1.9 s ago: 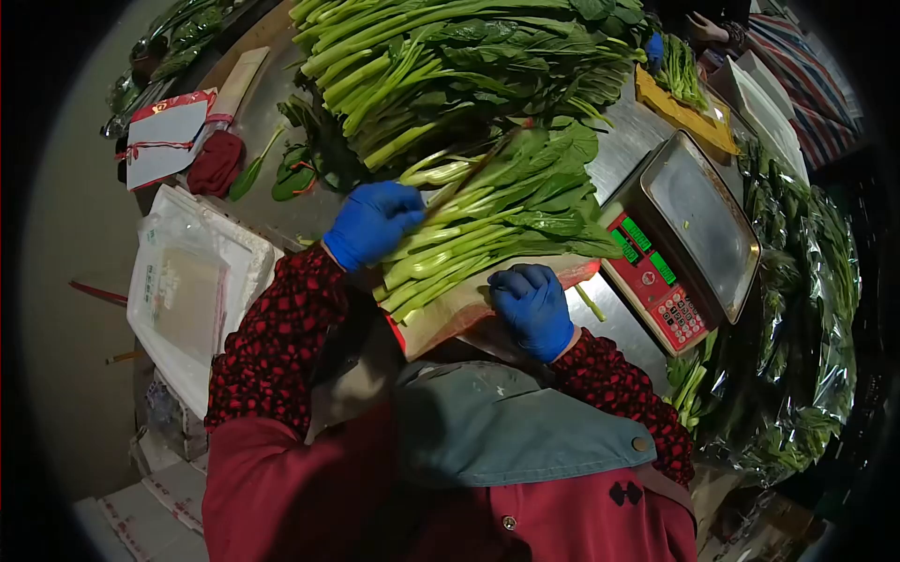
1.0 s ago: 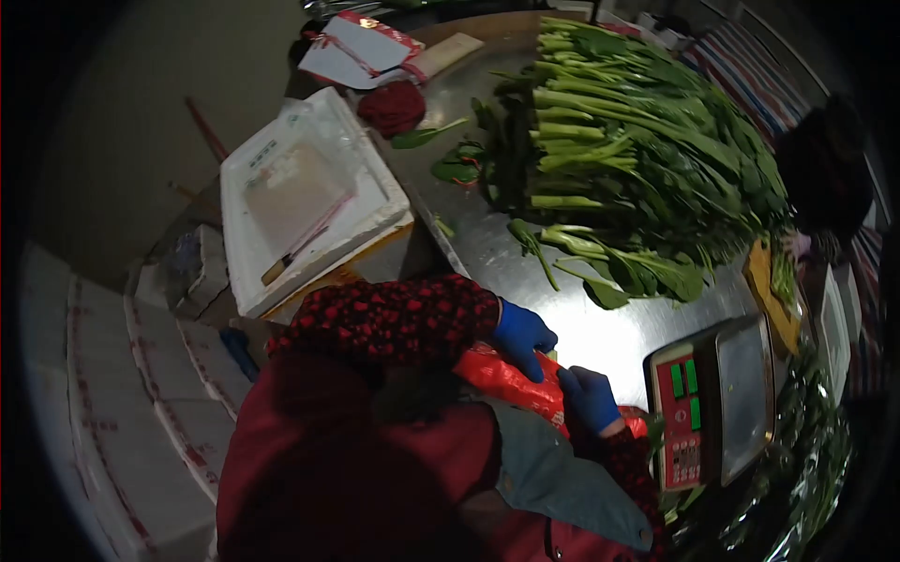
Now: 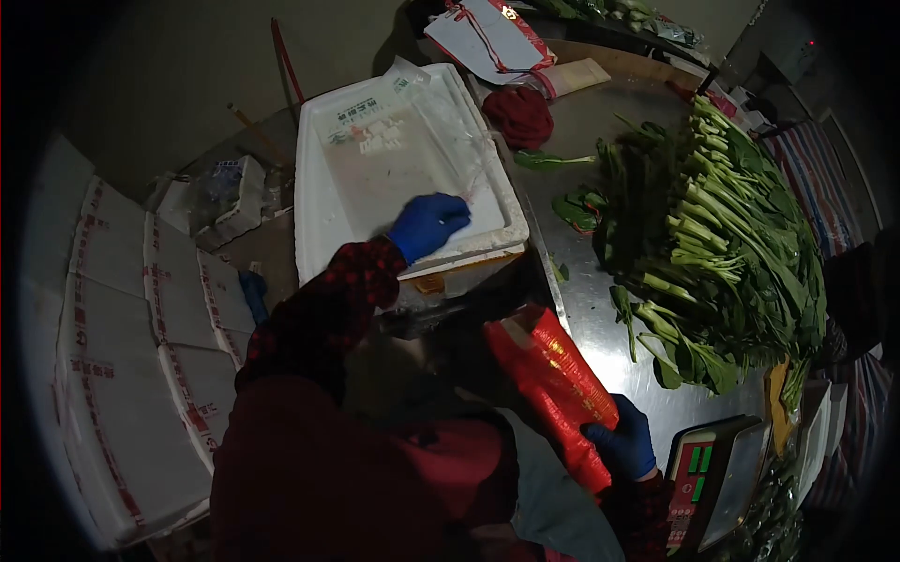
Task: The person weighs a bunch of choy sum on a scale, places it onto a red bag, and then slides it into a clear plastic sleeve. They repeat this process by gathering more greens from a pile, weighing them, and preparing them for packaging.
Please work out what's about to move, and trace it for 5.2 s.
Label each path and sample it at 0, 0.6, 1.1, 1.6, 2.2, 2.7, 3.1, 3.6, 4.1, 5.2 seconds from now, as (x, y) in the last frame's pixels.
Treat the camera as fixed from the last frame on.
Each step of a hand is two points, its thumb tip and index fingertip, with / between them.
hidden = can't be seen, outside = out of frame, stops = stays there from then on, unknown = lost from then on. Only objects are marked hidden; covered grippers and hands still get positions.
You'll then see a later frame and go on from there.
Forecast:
red woven bag with yellow logo: (555, 393) (531, 305) (477, 250) (485, 219) (543, 277) (662, 260) (680, 279) (680, 282) (674, 271) (757, 362)
bunch of choy sum: hidden hidden hidden (499, 344) (530, 364) (696, 239) (706, 264) (704, 281) (670, 284) (599, 296)
clear plastic sleeve with green print: (398, 152) (391, 161) (373, 145) (434, 128) (546, 247) (644, 270) (662, 289) (663, 298) (657, 278) (594, 302)
left hand: (465, 229)/(464, 223) (386, 174)/(385, 173) (405, 172)/(404, 172) (429, 203)/(421, 186) (513, 309)/(526, 313) (656, 166)/(666, 202) (681, 217)/(666, 250) (680, 285)/(662, 290) (705, 142)/(675, 181) (571, 331)/(591, 336)
right hand: (585, 430)/(592, 402) (546, 333)/(557, 311) (474, 259)/(508, 215) (496, 214)/(509, 210) (560, 336)/(564, 333) (744, 257)/(751, 270) (770, 297)/(779, 282) (719, 313)/(731, 291) (766, 272)/(769, 265) (721, 422)/(716, 419)

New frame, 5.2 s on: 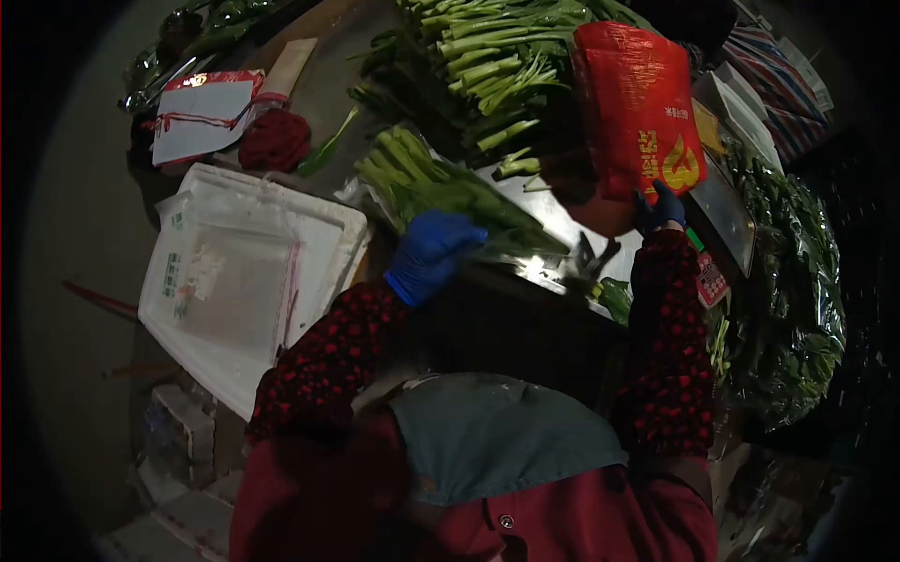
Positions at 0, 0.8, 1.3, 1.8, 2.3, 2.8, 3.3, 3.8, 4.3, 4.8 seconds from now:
red woven bag with yellow logo: (636, 112) (634, 139) stops
bunch of choy sum: (457, 200) (457, 242) (455, 245) (440, 245) (436, 245) (429, 225) (426, 214) (458, 226) (840, 142) (803, 225)
clear plastic sleeve with green print: (457, 208) (462, 264) (461, 260) (449, 263) (440, 257) (429, 235) (423, 218) (458, 228) (833, 138) (801, 228)
left hand: (462, 251)/(479, 238) (471, 362)/(477, 364) (464, 362)/(468, 362) (420, 394)/(411, 383) (441, 366)/(443, 362) (417, 308)/(419, 318) (427, 306)/(424, 306) (410, 279)/(408, 281) (556, 315)/(550, 323) (601, 305)/(593, 310)
right hand: (656, 180)/(650, 182) (553, 345)/(547, 332) (498, 383)/(490, 375) (611, 383)/(603, 366) (528, 317)/(515, 311) (502, 262)/(513, 264) (486, 264)/(501, 250) (483, 190)/(479, 192) unknown

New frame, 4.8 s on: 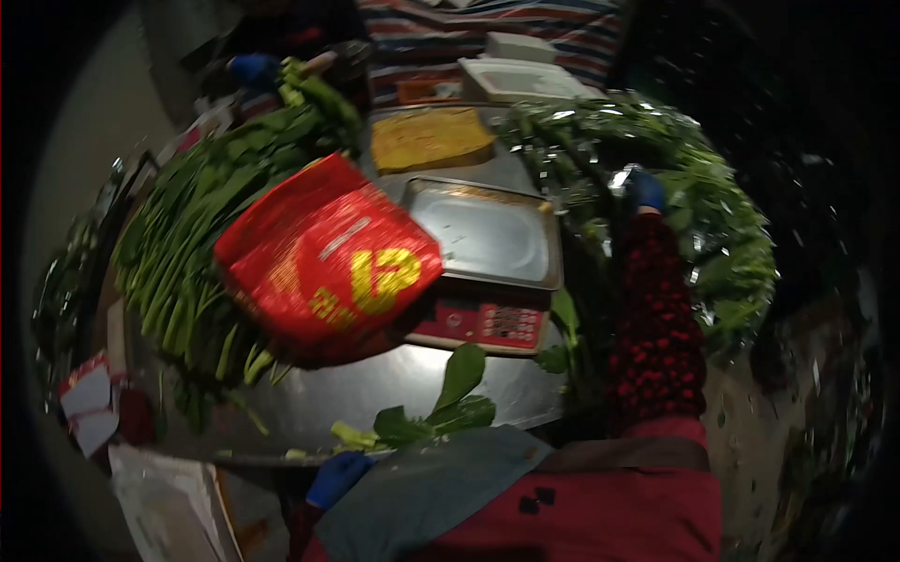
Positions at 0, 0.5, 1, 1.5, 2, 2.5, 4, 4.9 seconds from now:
red woven bag with yellow logo: (330, 260) (322, 260) (398, 336) (411, 356) stops
bunch of choy sum: hidden (256, 264) (256, 264) (270, 251) (272, 258) (281, 250) (280, 254) (278, 229)
left hand: (365, 462)/(368, 465) (251, 383)/(252, 376) (141, 338)/(136, 332) (155, 329)/(160, 334) (159, 317)/(154, 317) (176, 320)/(176, 328) (170, 287)/(200, 288) (144, 255)/(169, 250)
right hand: (629, 175)/(628, 176) (323, 316)/(306, 287) (355, 438)/(345, 412) (194, 317)/(198, 325) (196, 307)/(199, 320) (193, 302)/(192, 318) (207, 272)/(203, 285) (190, 212)/(182, 241)

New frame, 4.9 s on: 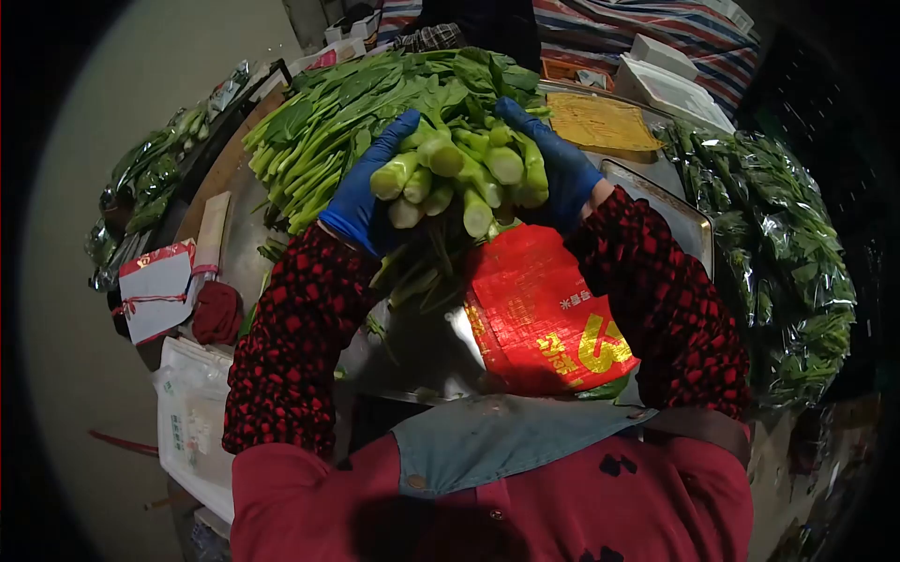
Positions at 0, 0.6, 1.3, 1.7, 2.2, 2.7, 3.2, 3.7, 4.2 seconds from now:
bunch of choy sum: (461, 162) (595, 152) (687, 187) (679, 182) (658, 201) (656, 199) (638, 194) (650, 185) (646, 180)
left hand: (407, 118)/(449, 127) (592, 105)/(618, 115) (676, 133)/(681, 156) (697, 168)/(699, 177) (656, 222)/(654, 218) (663, 207)/(651, 197) (637, 196)/(637, 203) (640, 161)/(652, 176) (633, 157)/(644, 168)
right hand: (504, 100)/(460, 126) (667, 113)/(622, 118) (732, 185)/(709, 174) (724, 178)/(699, 168) (668, 211)/(673, 209) (673, 205)/(671, 213) (657, 212)/(656, 219) (682, 180)/(668, 182) (686, 175)/(675, 176)

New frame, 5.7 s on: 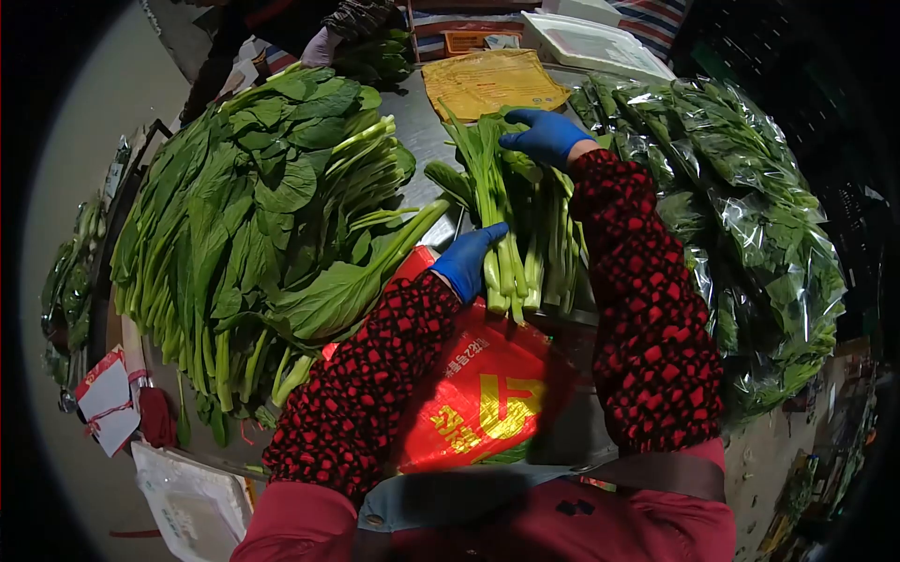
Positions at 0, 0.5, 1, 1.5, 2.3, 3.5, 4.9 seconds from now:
bunch of choy sum: (517, 218) (516, 217) (532, 205) (516, 204) (529, 229) (584, 163) (555, 196)
thick choy sum stalk: hidden hidden hidden (533, 239) (540, 263) (624, 184) (558, 228)
left hand: (503, 226)/(511, 234) (499, 225)/(510, 233) (492, 226)/(510, 230) (489, 217)/(506, 217) (504, 219)/(518, 228) (546, 107)/(571, 148) (529, 177)/(548, 197)
right hand: (497, 147)/(506, 124) (557, 142)/(552, 131) (527, 313)/(521, 270) (554, 111)/(548, 112) (602, 255)/(603, 232) (606, 157)/(585, 160) (575, 200)/(560, 201)

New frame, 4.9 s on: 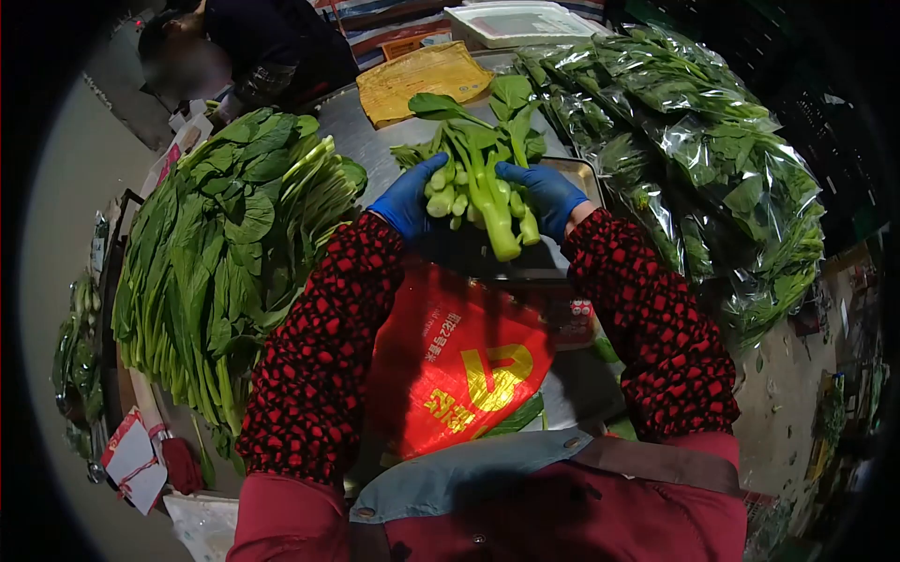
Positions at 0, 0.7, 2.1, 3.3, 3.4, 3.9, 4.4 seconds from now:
bunch of choy sum: (478, 166) (469, 187) (468, 173) (481, 176) stops
thick choy sum stalk: (489, 194) (482, 223) (548, 146) (435, 184) (401, 199) (327, 231) (311, 251)
left hand: (449, 155)/(472, 169) (445, 216)/(438, 219) (434, 189)/(449, 192) (407, 174)/(433, 198) (393, 187)/(411, 199) (396, 261)/(393, 254) (383, 303)/(375, 284)
right hand: (498, 164)/(487, 170) (512, 241)/(510, 220) (573, 134)/(538, 134) (484, 217)/(489, 181) (502, 222)/(499, 193) (453, 301)/(441, 264) (436, 317)/(422, 302)

